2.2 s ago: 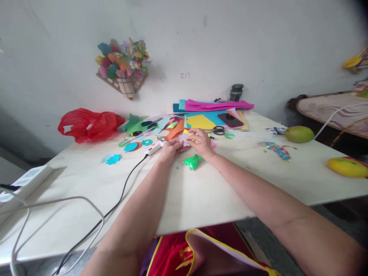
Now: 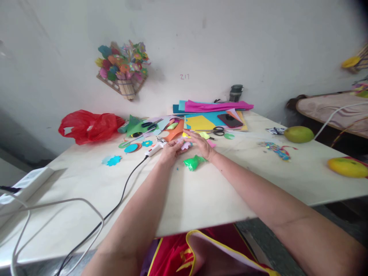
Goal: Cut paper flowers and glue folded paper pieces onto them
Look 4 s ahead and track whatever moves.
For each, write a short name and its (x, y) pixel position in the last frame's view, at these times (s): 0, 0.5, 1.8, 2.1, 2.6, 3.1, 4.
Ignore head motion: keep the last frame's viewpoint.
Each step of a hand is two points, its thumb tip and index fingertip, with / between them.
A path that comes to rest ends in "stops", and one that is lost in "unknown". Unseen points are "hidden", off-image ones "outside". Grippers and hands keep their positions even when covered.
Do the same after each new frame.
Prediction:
left hand: (185, 141)/(183, 142) (186, 143)/(183, 143) (185, 139)/(186, 142) (187, 139)/(188, 142) (179, 137)/(180, 141) (181, 146)/(177, 149) (159, 145)/(156, 144)
right hand: (189, 141)/(181, 140) (184, 140)/(183, 141) (188, 135)/(187, 144) (185, 139)/(187, 144) (188, 144)/(194, 147) (188, 148)/(189, 150) (189, 147)/(190, 150)

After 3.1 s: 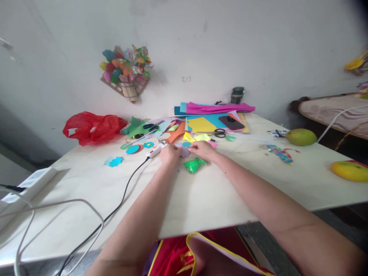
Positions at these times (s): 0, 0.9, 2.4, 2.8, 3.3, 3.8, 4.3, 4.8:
lilac paper flower: (184, 152) (184, 152) (183, 150) (181, 144) (181, 142) (175, 139) (170, 141) (172, 142)
white hot glue gun: (156, 150) (160, 143) (198, 130) (199, 129) (197, 129) (200, 121) (191, 124) (191, 133)
small green plastic bag: (194, 165) (194, 165) (194, 165) (194, 165) (194, 165) (194, 165) (198, 167) (210, 175)
left hand: (182, 148)/(178, 150) (160, 147)/(158, 146) (181, 151)/(178, 150) (182, 146)/(178, 146) (180, 141)/(180, 144) (175, 138)/(174, 139) (171, 139)/(171, 140) (172, 140)/(171, 142)
right hand: (189, 149)/(190, 151) (190, 149)/(191, 151) (189, 135)/(191, 132) (187, 136)/(190, 132) (187, 137)/(188, 135) (190, 129)/(193, 131) (189, 132)/(191, 129) (187, 142)/(191, 143)

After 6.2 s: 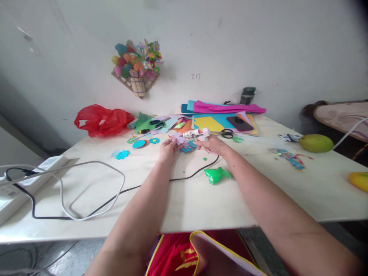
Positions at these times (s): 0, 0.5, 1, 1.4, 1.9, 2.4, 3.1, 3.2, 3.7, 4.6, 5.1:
lilac paper flower: (178, 139) (178, 139) (178, 139) (178, 139) (178, 139) (178, 138) (177, 138) (175, 136) (153, 127) (166, 126) (184, 132)
white hot glue gun: (197, 134) (196, 135) (196, 135) (196, 135) (196, 136) (196, 135) (196, 134) (198, 133) (187, 131) (173, 150) (160, 152)
left hand: (178, 138)/(176, 140) (178, 138)/(176, 141) (178, 138)/(176, 141) (178, 138)/(176, 140) (179, 138)/(177, 141) (179, 138)/(177, 141) (177, 137)/(175, 140) (173, 136)/(172, 138) (151, 130)/(149, 131) (165, 127)/(165, 130) (183, 131)/(181, 134)
right hand: (193, 143)/(197, 145) (192, 144)/(197, 145) (193, 144)/(199, 147) (193, 144)/(199, 146) (193, 145)/(199, 146) (193, 144)/(198, 145) (193, 144)/(198, 144) (193, 142)/(199, 143) (186, 141)/(184, 137) (173, 148)/(174, 148) (213, 151)/(212, 151)

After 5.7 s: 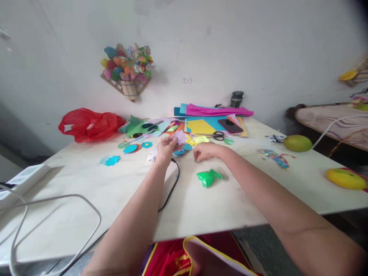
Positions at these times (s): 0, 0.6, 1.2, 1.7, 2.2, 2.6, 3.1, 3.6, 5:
small green paper circle: (195, 160) (189, 144) (183, 138) hidden hidden hidden (182, 139) (182, 140) hidden
left hand: (180, 137)/(176, 139) (182, 139)/(179, 141) (182, 140)/(182, 141) (182, 140)/(180, 141) (181, 140)/(180, 141) (181, 140)/(179, 140) (182, 141)/(180, 139) (183, 141)/(181, 142) (187, 142)/(182, 147)
right hand: (198, 163)/(195, 160) (188, 145)/(193, 148) (181, 138)/(186, 141) (184, 135)/(183, 136) (185, 140)/(184, 141) (186, 143)/(181, 139) (186, 135)/(186, 137) (185, 140)/(182, 139) (184, 137)/(187, 142)

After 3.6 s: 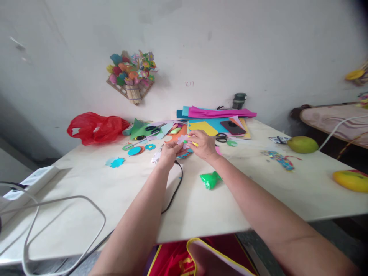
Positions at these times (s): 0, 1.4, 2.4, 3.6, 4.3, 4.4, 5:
left hand: (186, 143)/(184, 144) (190, 144)/(185, 149) (190, 143)/(184, 148) (192, 147)/(190, 149) (192, 147)/(190, 149) (192, 147)/(190, 149) (186, 139)/(189, 144)
right hand: (188, 142)/(185, 141) (187, 139)/(190, 144) stops

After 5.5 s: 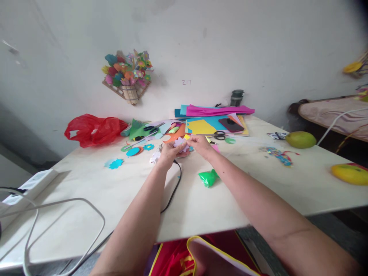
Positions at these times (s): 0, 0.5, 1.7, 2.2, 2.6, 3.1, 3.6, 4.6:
left hand: (188, 144)/(186, 145) (184, 142)/(184, 142) (179, 137)/(182, 142) (183, 141)/(181, 147) (184, 141)/(185, 145) (181, 138)/(184, 145) stops

